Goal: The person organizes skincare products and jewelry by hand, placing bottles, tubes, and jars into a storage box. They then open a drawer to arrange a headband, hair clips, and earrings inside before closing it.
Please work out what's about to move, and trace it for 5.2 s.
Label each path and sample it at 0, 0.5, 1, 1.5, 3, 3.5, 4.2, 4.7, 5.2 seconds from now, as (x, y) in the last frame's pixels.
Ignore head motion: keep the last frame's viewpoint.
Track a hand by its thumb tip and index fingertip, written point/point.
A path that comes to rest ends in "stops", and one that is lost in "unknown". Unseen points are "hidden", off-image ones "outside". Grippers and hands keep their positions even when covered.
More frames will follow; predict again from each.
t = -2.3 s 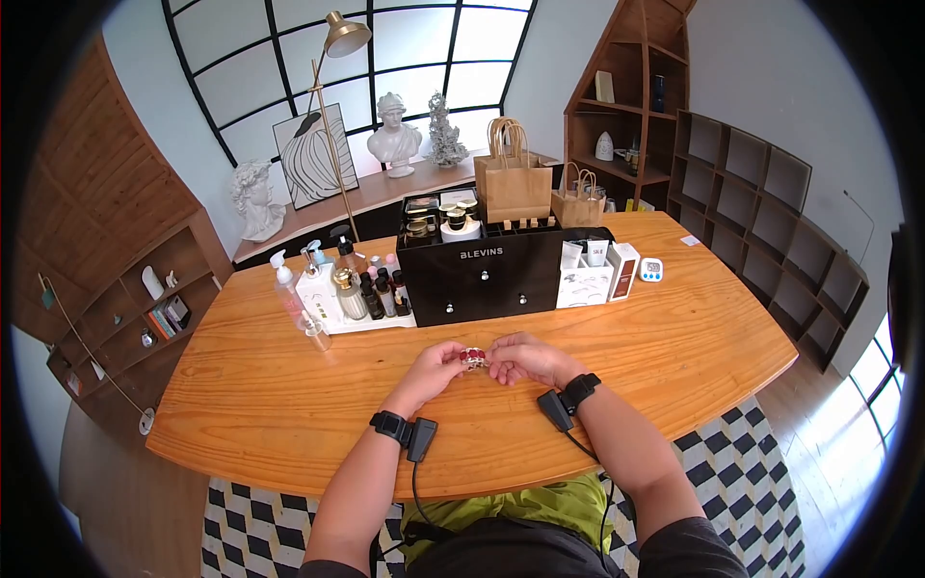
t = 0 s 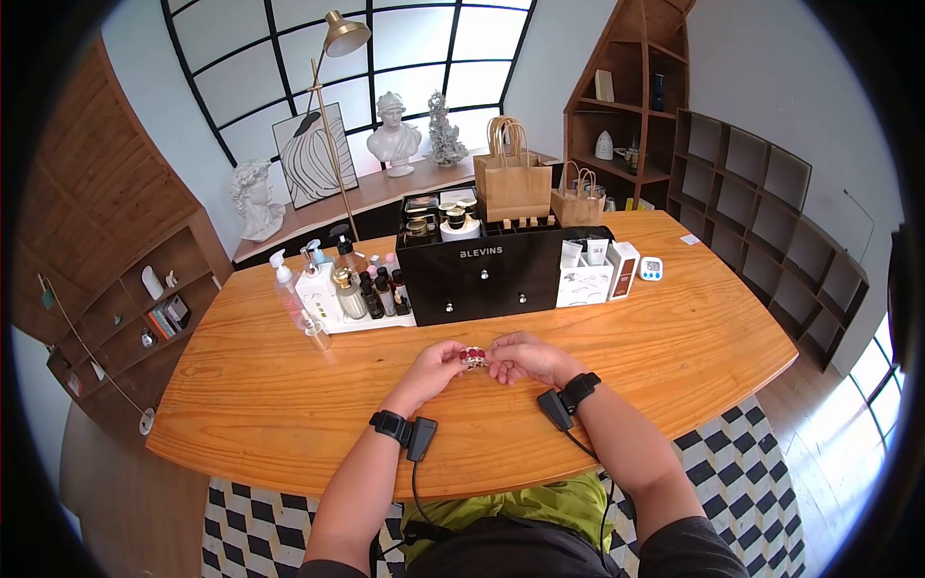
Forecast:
left hand: (469, 362)/(475, 354) (470, 360)/(474, 357) (468, 358)/(474, 349) (469, 357)/(469, 344) (471, 360)/(472, 358) (470, 358)/(476, 354) (470, 358)/(465, 356) (454, 334)/(466, 350) (477, 359)/(475, 351)

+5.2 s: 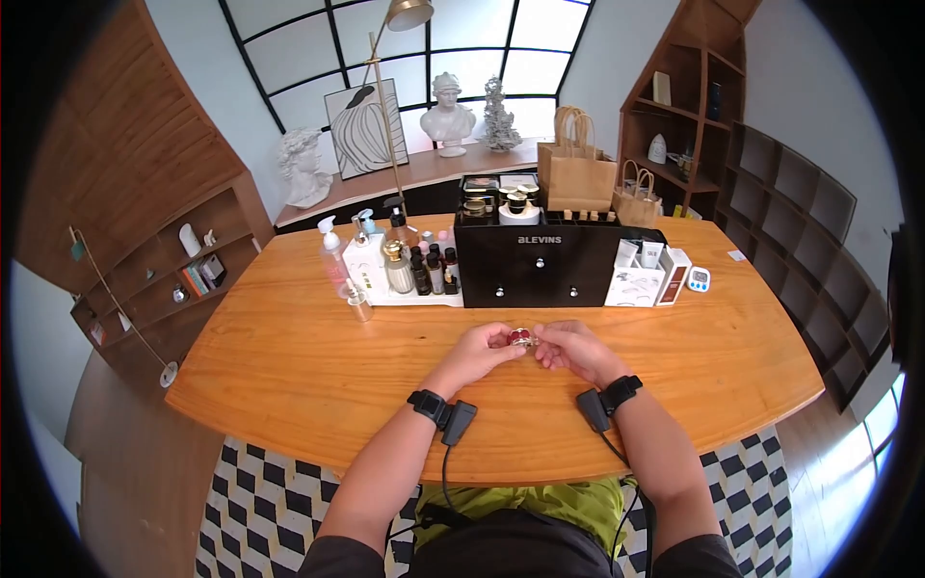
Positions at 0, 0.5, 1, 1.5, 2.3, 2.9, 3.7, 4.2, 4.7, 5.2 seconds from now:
red and gold perfume cap: (520, 338) (466, 301) (351, 321) (353, 338) stops
wide white cream tube: (626, 254) (626, 254) (626, 254) (626, 254) (626, 254) (626, 254) (647, 212) (523, 315) (466, 316) (463, 315)
left hand: (524, 347)/(523, 339) (473, 305)/(470, 313) (365, 321)/(358, 330) (362, 342)/(345, 349) (472, 313)/(466, 321) (479, 337)/(474, 341) (480, 339)/(475, 342) (492, 343)/(487, 321) (481, 326)/(474, 320) (479, 329)/(471, 319)
right hand: (538, 330)/(535, 344) (539, 327)/(536, 339) (538, 329)/(532, 341) (538, 333)/(536, 341) (550, 317)/(552, 331) (642, 245)/(651, 233) (649, 207)/(655, 197) (517, 298)/(524, 285) (563, 253)/(564, 251) (651, 257)/(648, 241)

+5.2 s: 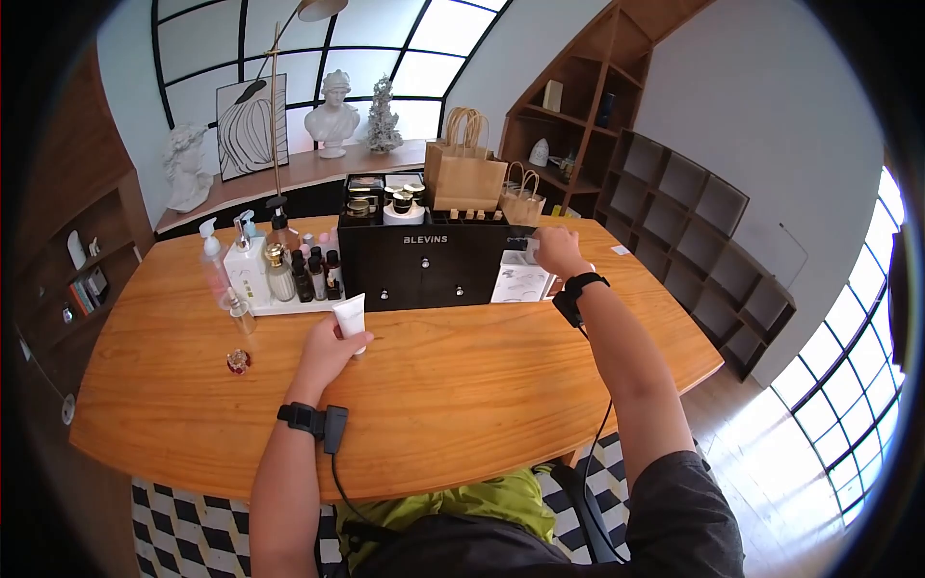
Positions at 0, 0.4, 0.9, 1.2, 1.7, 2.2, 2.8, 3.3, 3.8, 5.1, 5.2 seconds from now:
wide white cream tube: (351, 321) (351, 320) (352, 321) (358, 322) (364, 328) (371, 332) (377, 336) (376, 336) (375, 337) (362, 308) (364, 302)
slim white printed tube: (532, 251) (538, 241) (442, 318) (402, 319) (399, 321) (398, 321) (400, 321) (401, 321) (401, 320) (424, 289) (421, 286)
left hand: (368, 335)/(359, 325) (369, 341)/(358, 326) (368, 344)/(356, 329) (373, 344)/(362, 328) (383, 350)/(373, 334) (392, 359)/(384, 344) (396, 364)/(390, 349) (396, 365)/(391, 349) (390, 367)/(387, 349) (372, 339)/(357, 336) (375, 340)/(365, 334)
right hand: (538, 254)/(534, 238) (550, 226)/(550, 221) (443, 294)/(448, 286) (402, 298)/(408, 292) (395, 337)/(403, 325) (398, 346)/(399, 334) (398, 348)/(401, 335) (399, 348)/(400, 334) (400, 349)/(400, 335) (425, 320)/(430, 308) (422, 322)/(425, 309)

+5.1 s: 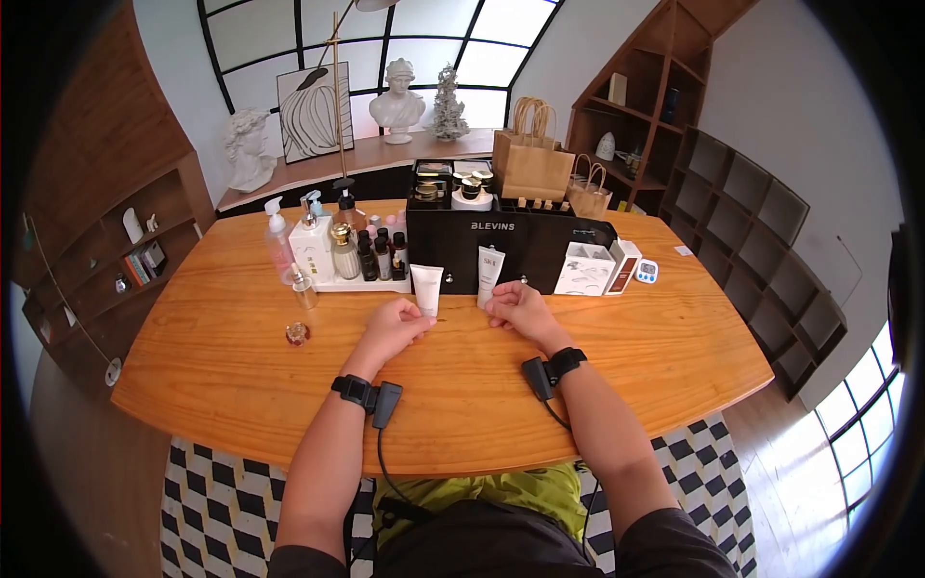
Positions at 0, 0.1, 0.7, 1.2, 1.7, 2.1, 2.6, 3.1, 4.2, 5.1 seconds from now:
wide white cream tube: (426, 289) (428, 284) (434, 271) stops
slim white printed tube: (488, 275) (486, 272) (476, 272) (461, 272) stops
small dark jar with gold trim: (471, 188) (471, 188) (471, 188) (471, 188) (471, 188) (471, 188) (481, 231) (492, 280) (481, 311) (481, 311)
small gold-lidded jar: (483, 178) (483, 178) (483, 178) (483, 178) (483, 178) (483, 178) (483, 178) (483, 178) hidden (457, 164)
left hand: (434, 321)/(419, 317) (436, 322)/(427, 315) (434, 316)/(431, 295) (430, 315)/(431, 291) (436, 319)/(437, 299) (436, 319)/(437, 311) stops
right hand: (487, 306)/(494, 295) (485, 307)/(489, 295) (481, 304)/(483, 292) (462, 307)/(464, 294) (473, 287)/(471, 282) (471, 170)/(485, 164) (460, 189)/(480, 176) (478, 284)/(486, 269) (455, 186)/(465, 164) (445, 177)/(457, 168)

